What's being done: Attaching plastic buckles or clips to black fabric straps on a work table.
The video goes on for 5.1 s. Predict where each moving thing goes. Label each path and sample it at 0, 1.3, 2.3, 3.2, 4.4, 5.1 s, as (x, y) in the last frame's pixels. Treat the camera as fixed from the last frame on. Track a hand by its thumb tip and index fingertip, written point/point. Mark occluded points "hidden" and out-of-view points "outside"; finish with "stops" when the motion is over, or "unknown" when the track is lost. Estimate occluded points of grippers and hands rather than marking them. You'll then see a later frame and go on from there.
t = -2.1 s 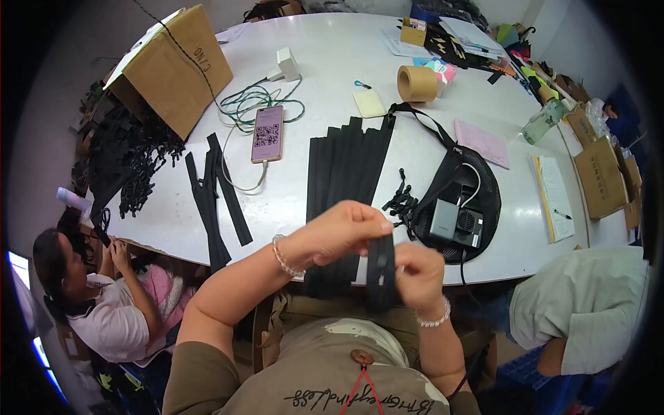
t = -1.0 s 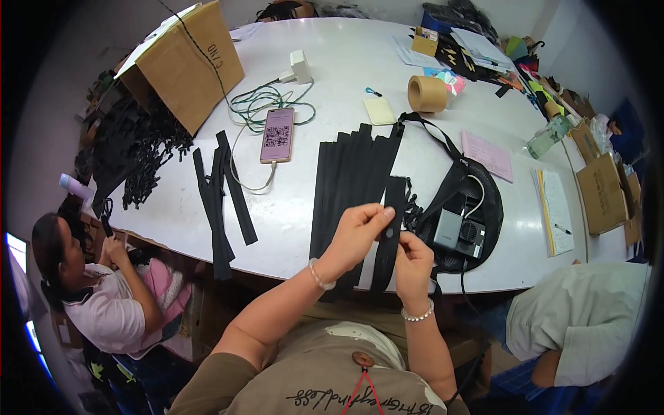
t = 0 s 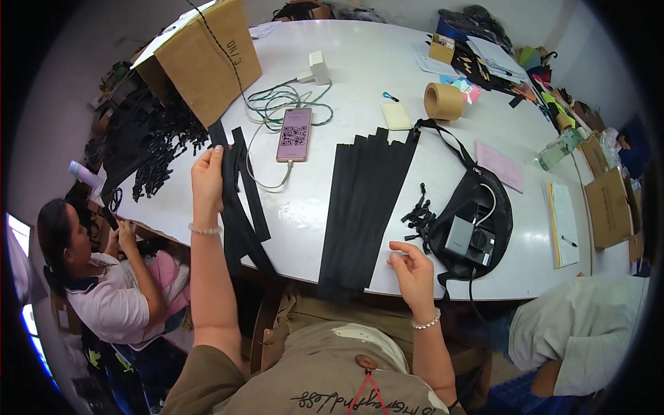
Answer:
black zipper strip: (388, 204) (376, 212) (402, 241) (444, 302) (402, 297) (402, 303)
left hand: (220, 146)/(232, 151) (397, 157)/(393, 151) (426, 288)/(423, 280) (414, 346)/(423, 347) (398, 261)/(400, 268) (411, 403)/(415, 402)
right hand: (395, 258)/(394, 245) (366, 255)/(379, 253) (440, 251)/(446, 234) (472, 266)/(442, 253) (447, 276)/(426, 276) (410, 266)/(419, 266)

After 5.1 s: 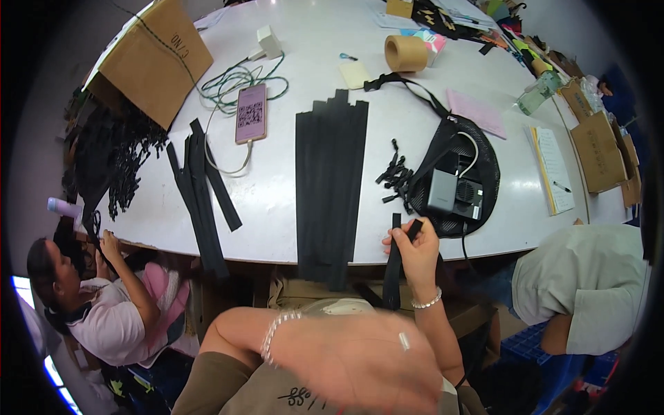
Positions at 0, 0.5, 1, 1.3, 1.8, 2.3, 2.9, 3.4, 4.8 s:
black zipper strip: (393, 272) (384, 281) (407, 300) (413, 298) (408, 299) (404, 296) (404, 297) (405, 294) (400, 297)
small black zipper slider with pull: hidden hidden (404, 216) (403, 214) (397, 231) (397, 239) (391, 232) (389, 236) (393, 240)
left hand: (404, 399)/(411, 394) outside (399, 221)/(407, 213) (401, 218)/(403, 215) (395, 237)/(402, 231) (390, 238)/(397, 234) (385, 232)/(394, 229) (390, 244)/(396, 229) (388, 244)/(402, 235)
right hand: (396, 231)/(406, 230) (394, 222)/(404, 197) (411, 251)/(411, 249) (421, 247)/(419, 247) (414, 248)/(410, 249) (405, 249)/(400, 249) (406, 249)/(401, 252) (408, 247)/(400, 250) (400, 251)/(395, 260)

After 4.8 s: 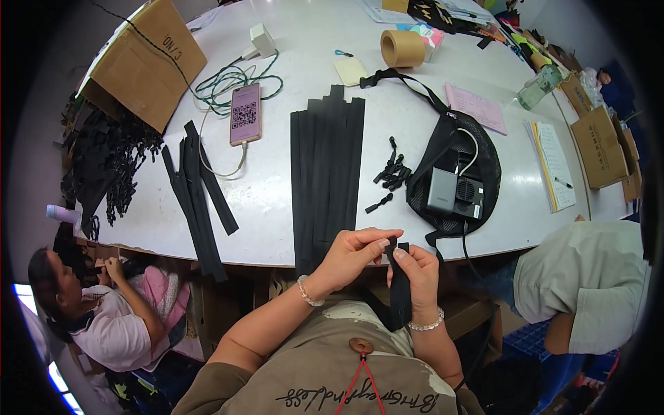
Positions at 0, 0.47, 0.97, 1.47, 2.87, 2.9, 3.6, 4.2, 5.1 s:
black zipper strip: (399, 299) (396, 299) (395, 300) (398, 298) (387, 293) (388, 293) (390, 299) stops
right hand: (400, 252)/(394, 261) (397, 251)/(392, 262) (397, 252)/(390, 259) (400, 251)/(395, 261) (394, 246)/(396, 253) (395, 247)/(396, 253) (399, 251)/(404, 265) (397, 260)/(408, 269) (396, 252)/(397, 259)

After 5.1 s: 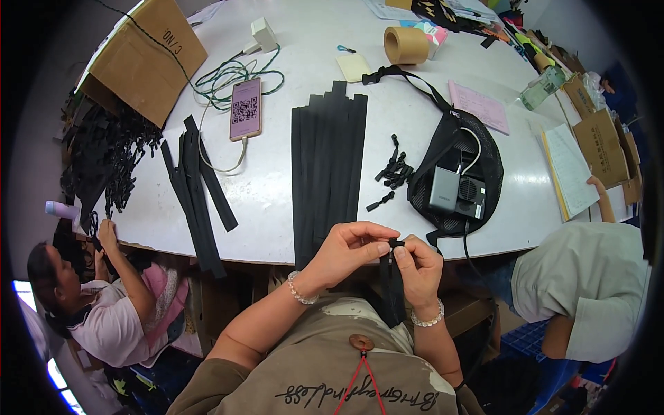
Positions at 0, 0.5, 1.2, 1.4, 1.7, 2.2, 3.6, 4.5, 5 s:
small black zipper slider with pull: (393, 242) (397, 243) (403, 241) (403, 244) (404, 243) (398, 246) (390, 248) (393, 237) (391, 262)
left hand: (387, 248)/(395, 237) (389, 254)/(392, 239) (397, 260)/(398, 257) (396, 260)/(396, 260) (396, 259)/(400, 256) (394, 260)/(387, 257) (388, 258)/(385, 257) (391, 250)/(390, 251) (386, 269)/(384, 269)
right hand: (397, 251)/(398, 258) (404, 249)/(400, 250) (407, 246)/(405, 236) (410, 246)/(405, 238) (412, 247)/(409, 238) (406, 251)/(405, 242) (398, 255)/(397, 246) outside (404, 271)/(404, 268)

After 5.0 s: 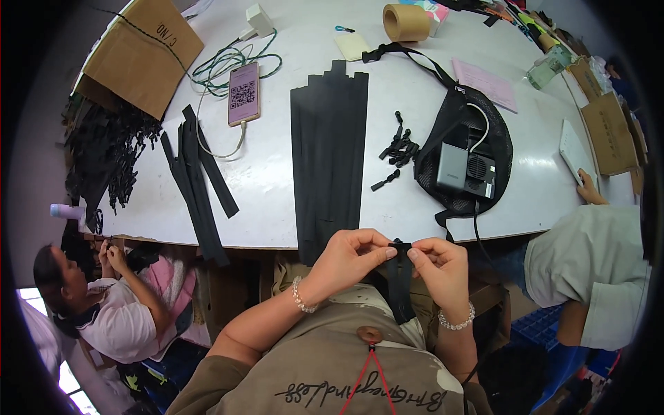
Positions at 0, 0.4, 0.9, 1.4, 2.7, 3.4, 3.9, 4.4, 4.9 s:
black zipper strip: (399, 293) (402, 300) (404, 304) (414, 302) (402, 299) (399, 301) (399, 303) (395, 308) (389, 310)
small black zipper slider with pull: (398, 244) (395, 257) (397, 257) (396, 252) (393, 252) (396, 255) (397, 256) (401, 263) (394, 259)
left hand: (393, 251)/(390, 252) (390, 264)/(391, 268) (387, 259)/(390, 265) (390, 257)/(392, 257) (385, 255)/(387, 253) (387, 258)/(391, 255) (389, 263)/(391, 257) (395, 267)/(398, 256) (391, 263)/(399, 255)
right hand: (411, 254)/(412, 251) (407, 262)/(402, 266) (404, 262)/(400, 261) (404, 258)/(400, 259) (400, 256)/(398, 255) (402, 259)/(402, 256) (404, 265)/(404, 260) (405, 268)/(404, 266) (396, 264)/(396, 265)

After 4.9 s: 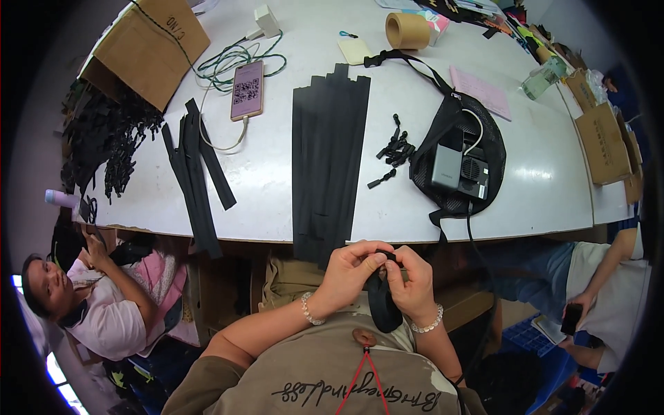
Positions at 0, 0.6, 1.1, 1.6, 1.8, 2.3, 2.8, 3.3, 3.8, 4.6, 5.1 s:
black zipper strip: (383, 307) (383, 305) (380, 303) (378, 301) (380, 298) (382, 296) (384, 296) (373, 283) (376, 271) (373, 257) (372, 260)
left hand: (385, 260)/(393, 252) (386, 263)/(393, 252) (381, 261)/(388, 252) (382, 255)/(389, 245) (383, 258)/(386, 240) (382, 257)/(388, 244) (383, 255)/(385, 247) (389, 241)/(391, 242) (387, 229)/(390, 225) (386, 207)/(393, 195) (382, 211)/(389, 200)
right hand: (390, 260)/(390, 262) (392, 264)/(390, 268) (387, 265)/(388, 260) (384, 262)/(382, 261) (390, 259)/(388, 257) (392, 257)/(395, 252) (395, 253)/(396, 240) (398, 234)/(395, 228) (396, 225)/(395, 210) (392, 214)/(393, 217) (386, 224)/(390, 225)

